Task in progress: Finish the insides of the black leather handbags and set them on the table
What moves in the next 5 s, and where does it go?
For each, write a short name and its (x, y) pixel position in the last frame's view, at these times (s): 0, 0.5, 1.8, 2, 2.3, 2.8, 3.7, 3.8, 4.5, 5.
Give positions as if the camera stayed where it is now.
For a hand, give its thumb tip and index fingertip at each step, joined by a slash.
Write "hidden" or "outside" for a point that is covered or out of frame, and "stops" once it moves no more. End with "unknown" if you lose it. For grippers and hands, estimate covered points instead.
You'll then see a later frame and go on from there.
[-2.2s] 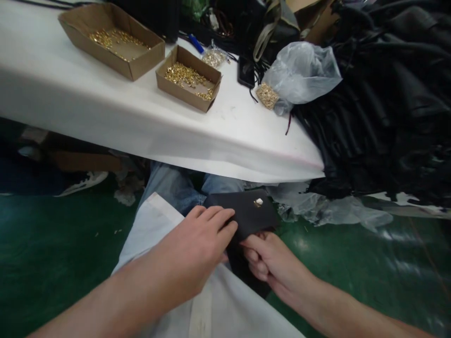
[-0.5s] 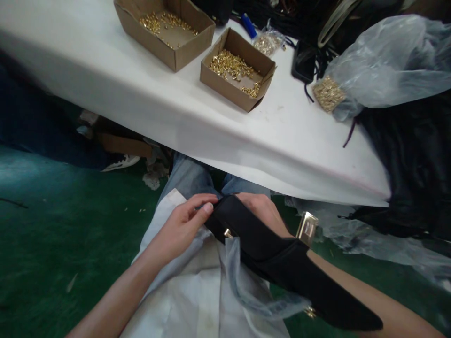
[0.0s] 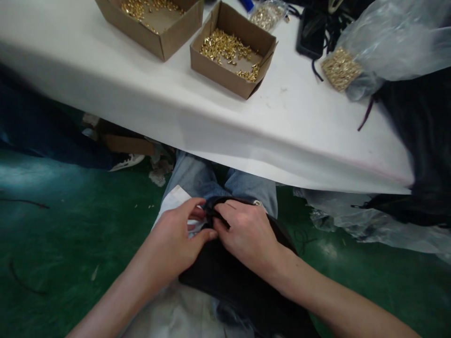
black leather handbag with gold clasp: (243, 272) (243, 266) (240, 261) (241, 262) (238, 263) (239, 263) (242, 266) (242, 266) (242, 260) (240, 264)
left hand: (212, 231)/(213, 214) (209, 222)/(214, 229) (197, 228)/(209, 226) (199, 228)/(208, 229) (199, 224)/(209, 226) (199, 222)/(212, 223) (204, 222)/(218, 223) (205, 221)/(217, 224) (203, 216)/(211, 220) (201, 226)/(214, 229)
right hand: (220, 216)/(217, 219) (219, 216)/(219, 220) (212, 223)/(203, 223) (215, 222)/(210, 225) (215, 221)/(213, 224) (215, 230)/(208, 232) (221, 221)/(217, 223) (221, 220)/(216, 222) (217, 215)/(208, 216) (218, 221)/(213, 218)

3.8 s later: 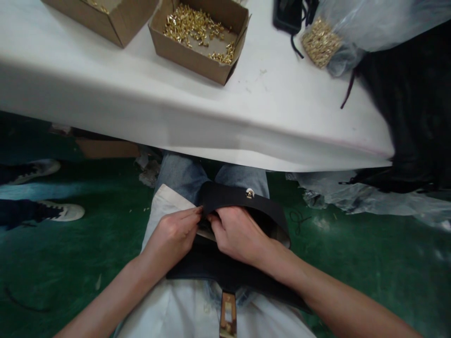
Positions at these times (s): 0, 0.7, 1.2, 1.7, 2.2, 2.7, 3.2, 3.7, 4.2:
black leather handbag with gold clasp: (236, 258) (235, 252) (234, 257) (235, 254) (268, 264) (260, 256) (255, 260) (264, 250) (268, 248)
left hand: (195, 219)/(208, 220) (191, 215)/(201, 218) (190, 226)/(204, 226) (197, 225)/(207, 221) (230, 231)/(236, 225) (219, 217)/(217, 233) (223, 218)/(223, 231) (228, 223)/(225, 234) (232, 228)/(225, 238)
right hand: (211, 216)/(207, 218) (206, 211)/(197, 214) (208, 217)/(203, 215) (212, 213)/(210, 215) (238, 219)/(235, 225) (234, 213)/(230, 219) (229, 231)/(225, 222) (236, 215)/(231, 218) (239, 216)/(231, 216)

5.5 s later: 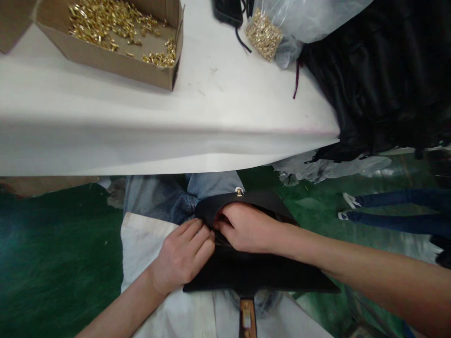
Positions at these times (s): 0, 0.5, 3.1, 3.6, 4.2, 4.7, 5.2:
black leather handbag with gold clasp: (252, 255) (256, 251) hidden hidden (257, 227) (257, 251) (258, 254)
right hand: (217, 223)/(213, 228) (226, 226)/(224, 233) unknown

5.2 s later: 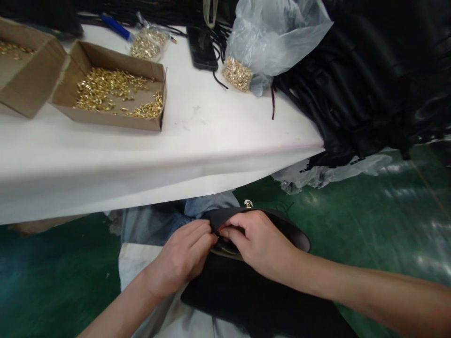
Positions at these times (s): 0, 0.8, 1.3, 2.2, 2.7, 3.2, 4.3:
black leather handbag with gold clasp: (250, 280) (250, 283) (251, 283) (252, 279) (250, 280) (252, 283) (227, 285)
left hand: (211, 239)/(216, 249) (210, 238)/(213, 251) (212, 235)/(213, 251) (210, 233)/(213, 248) (207, 235)/(212, 240) (212, 242)/(221, 239) (186, 232)/(189, 228)
right hand: (223, 230)/(214, 240) (222, 231)/(220, 243) (224, 231)/(221, 240) (228, 233)/(217, 247) (223, 238)/(215, 246) (229, 241)/(225, 244) (212, 257)/(217, 271)

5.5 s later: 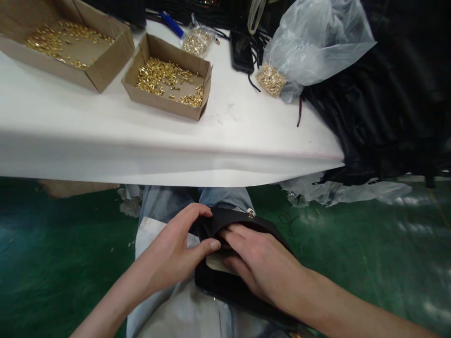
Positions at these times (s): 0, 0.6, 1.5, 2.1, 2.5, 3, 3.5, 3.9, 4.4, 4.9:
black leather handbag with gold clasp: (240, 266) (253, 270) (250, 259) (257, 267) (252, 267) (255, 264) (239, 258) (236, 211) (231, 194) (232, 216)
left hand: (215, 237)/(214, 216) (211, 226)/(213, 226) (249, 221)/(250, 223) (259, 233)/(262, 228) (251, 224)/(252, 215) (253, 225)/(262, 228) (250, 230)/(262, 220) (238, 206)/(249, 190) (239, 196)/(244, 185) (245, 184)/(245, 184)
right hand: (233, 257)/(222, 243) (287, 249)/(283, 256) (294, 239)/(284, 231) (297, 222)/(280, 214) (295, 219)/(278, 214) (295, 215)/(278, 209) (274, 205)/(252, 196) (245, 178)/(227, 181) (181, 71)/(175, 80) (177, 97)/(182, 89)

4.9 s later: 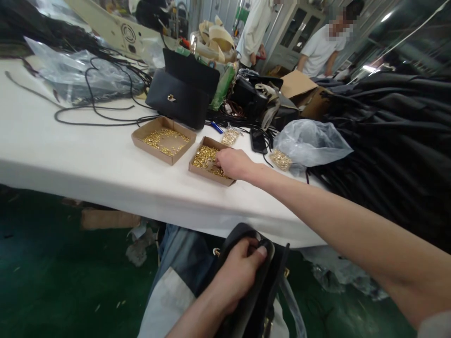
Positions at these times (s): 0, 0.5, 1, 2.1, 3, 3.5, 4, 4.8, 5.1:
black leather handbag with gold clasp: (254, 282) (260, 294) (248, 304) (250, 318) (243, 309) (241, 307) (239, 307) (231, 309) (229, 305)
small gold rivet: hidden hidden hidden (267, 264) (258, 255) (254, 253) (253, 252) (250, 252) (249, 251)
left hand: (266, 248)/(264, 247) (274, 273)/(273, 266) (273, 268)/(278, 266) (266, 274)/(261, 270) (257, 249)/(258, 256) (256, 248)/(257, 253) (253, 247)/(252, 254) (246, 244)/(242, 258) (246, 243)/(243, 256)
right hand: (215, 169)/(219, 164) (225, 169)/(222, 169) (257, 260)/(248, 265) (276, 267)/(268, 261) (269, 259)/(259, 262) (260, 254)/(255, 255) (260, 250)/(255, 254) (257, 251)/(252, 257) (255, 249)/(251, 254)

